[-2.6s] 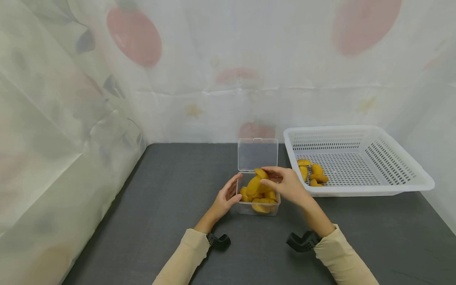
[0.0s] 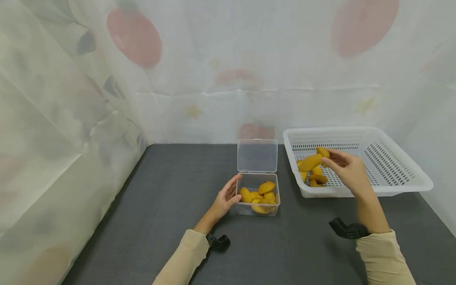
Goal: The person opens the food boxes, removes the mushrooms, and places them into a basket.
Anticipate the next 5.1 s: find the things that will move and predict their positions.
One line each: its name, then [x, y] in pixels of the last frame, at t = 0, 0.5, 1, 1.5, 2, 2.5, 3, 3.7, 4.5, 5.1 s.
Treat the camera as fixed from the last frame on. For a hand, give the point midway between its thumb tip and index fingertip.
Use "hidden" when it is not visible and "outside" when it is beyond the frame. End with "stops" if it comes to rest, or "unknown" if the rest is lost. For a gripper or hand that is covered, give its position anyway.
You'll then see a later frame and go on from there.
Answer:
yellow toy mushroom: [313, 161] [316, 171] [313, 166] stops
right hand: [321, 155] [324, 159] [316, 163] [304, 172] [289, 180] [276, 189] [268, 200] [266, 198] [261, 199] [262, 202]

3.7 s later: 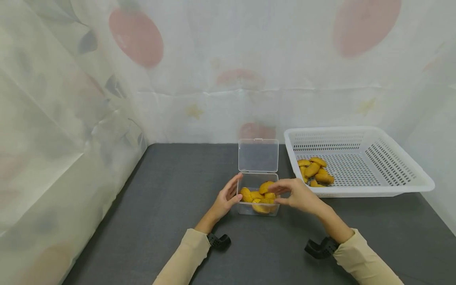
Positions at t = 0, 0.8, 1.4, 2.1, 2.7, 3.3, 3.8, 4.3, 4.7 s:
yellow toy mushroom: [263, 205] [263, 205] [262, 205] [262, 191] [270, 184] [289, 174] [304, 167] [319, 163] [334, 177]
right hand: [267, 197] [262, 198] [262, 202] [267, 184] [278, 178] [299, 169] [316, 161] [332, 158] [336, 158]

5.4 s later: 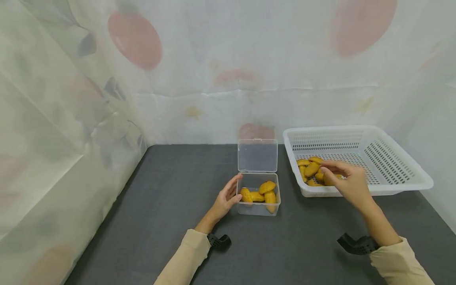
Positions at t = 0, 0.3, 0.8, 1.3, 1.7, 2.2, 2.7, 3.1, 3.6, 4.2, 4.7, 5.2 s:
yellow toy mushroom: [252, 196] [252, 196] [252, 196] [252, 196] [252, 196] [252, 196] [252, 196] [249, 196] [249, 197] [249, 194] [249, 189] [250, 185]
right hand: [318, 169] [305, 174] [280, 178] [256, 185] [244, 187] [240, 190] [239, 192] [241, 196] [240, 199] [239, 195] [241, 187] [243, 182]

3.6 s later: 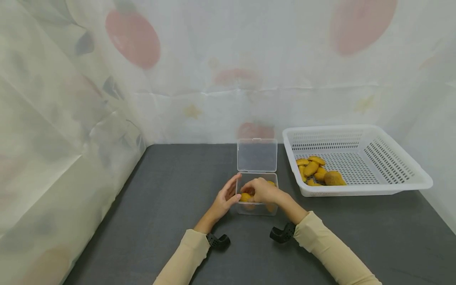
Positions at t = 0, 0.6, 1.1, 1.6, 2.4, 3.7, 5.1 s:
yellow toy mushroom: [248, 197] [248, 194] [248, 189] [250, 185] [262, 179] [294, 162] [314, 180]
right hand: [239, 199] [238, 195] [240, 187] [242, 182] [258, 175] [292, 158] [304, 161]

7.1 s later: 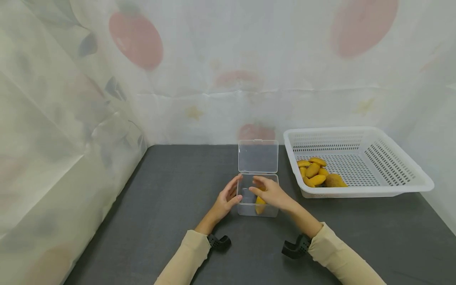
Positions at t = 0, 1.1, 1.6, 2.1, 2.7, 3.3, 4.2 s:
yellow toy mushroom: [261, 201] [252, 197] [254, 197] [254, 198] [251, 199] [252, 194] [256, 186]
right hand: [246, 183] [246, 180] [248, 182] [247, 191] [244, 190] [245, 184] [253, 175]

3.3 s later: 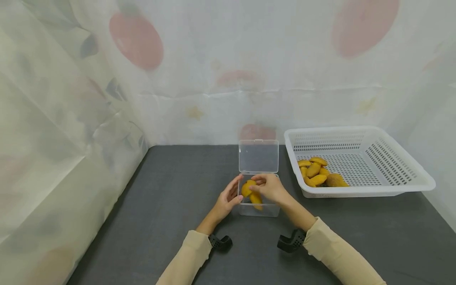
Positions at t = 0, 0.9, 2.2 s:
yellow toy mushroom: [253, 194] [257, 186] [282, 166]
right hand: [246, 184] [253, 175] [283, 154]

